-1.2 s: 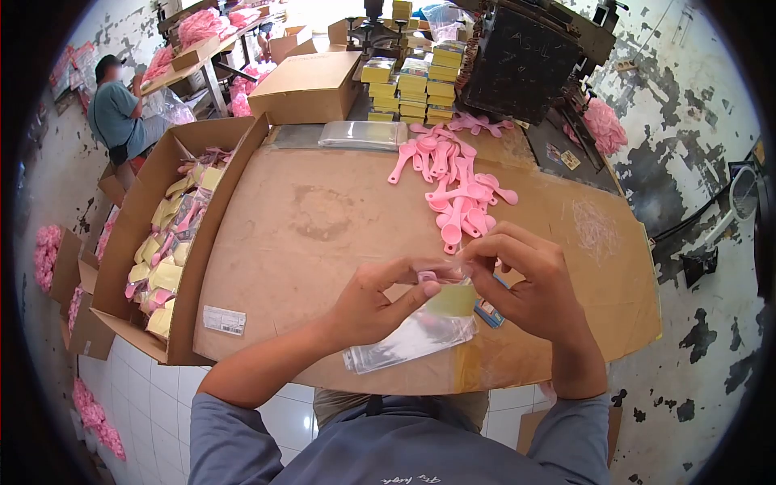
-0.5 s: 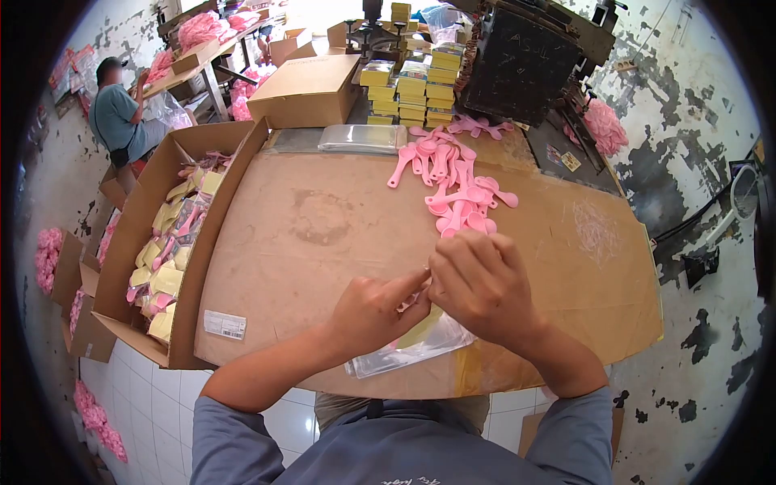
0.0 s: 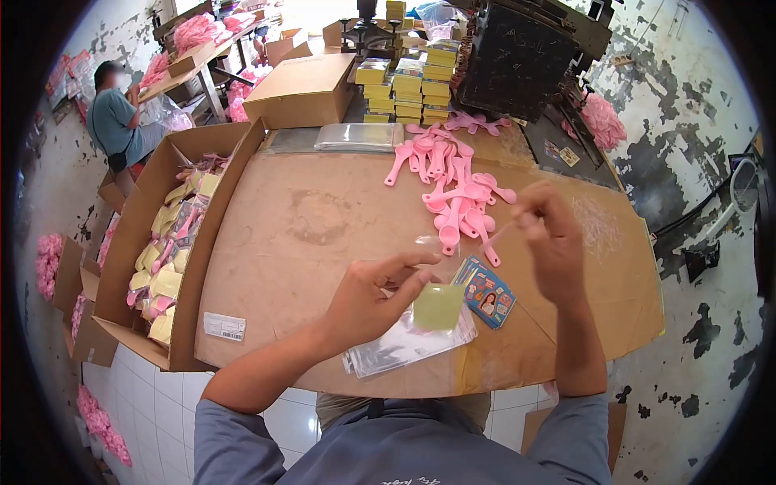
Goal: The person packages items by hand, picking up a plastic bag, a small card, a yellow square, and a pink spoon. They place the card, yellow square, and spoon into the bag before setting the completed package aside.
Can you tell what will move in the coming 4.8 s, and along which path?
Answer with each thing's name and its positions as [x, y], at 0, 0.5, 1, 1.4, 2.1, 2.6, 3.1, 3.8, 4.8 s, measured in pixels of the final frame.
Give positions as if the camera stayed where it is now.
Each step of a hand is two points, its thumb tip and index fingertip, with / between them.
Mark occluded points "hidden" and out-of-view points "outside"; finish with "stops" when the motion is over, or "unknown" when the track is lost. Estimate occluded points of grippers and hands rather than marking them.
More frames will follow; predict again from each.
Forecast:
clear packet with yellow card and pink spoon: [438, 301] [432, 286] [430, 288] [435, 290] [438, 293] [439, 294] [436, 270] [406, 227] hidden
left hand: [423, 278]/[435, 260] [414, 260]/[417, 233] [404, 250]/[407, 229] [418, 262]/[422, 253] [412, 268]/[420, 260] [416, 274]/[422, 261] [420, 264]/[420, 243] [386, 230]/[388, 230] [425, 316]/[420, 295]
right hand: [527, 220]/[525, 219] [603, 228]/[608, 208] [445, 279]/[436, 257] [457, 270]/[449, 256] [468, 270]/[456, 262] [458, 274]/[453, 262] [455, 281]/[452, 234] [476, 250]/[466, 247] [604, 247]/[614, 222]

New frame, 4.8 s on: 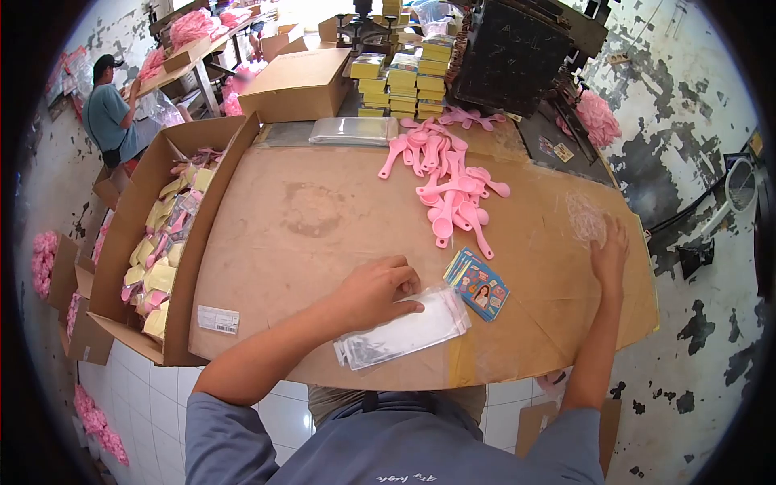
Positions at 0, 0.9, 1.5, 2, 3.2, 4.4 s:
clear plastic bag: [404, 330] [410, 314] [402, 295] [405, 298] [412, 309] [424, 308]
blue picture card with yellow back: [483, 291] [467, 262] [435, 269] [410, 294] [401, 314] [424, 320]
pink plastic spoon: [478, 232] [478, 232] [478, 232] [478, 232] [430, 294] [422, 289]
left hand: [419, 307]/[413, 287] [423, 282]/[425, 266] [416, 274]/[418, 242] [420, 286]/[425, 250] [429, 295]/[437, 267] [419, 285]/[428, 246]
right hand: [598, 241]/[607, 217] [477, 260]/[467, 236] [452, 265]/[448, 248] [446, 272]/[447, 266] [469, 273]/[427, 239] [446, 257]/[442, 236]

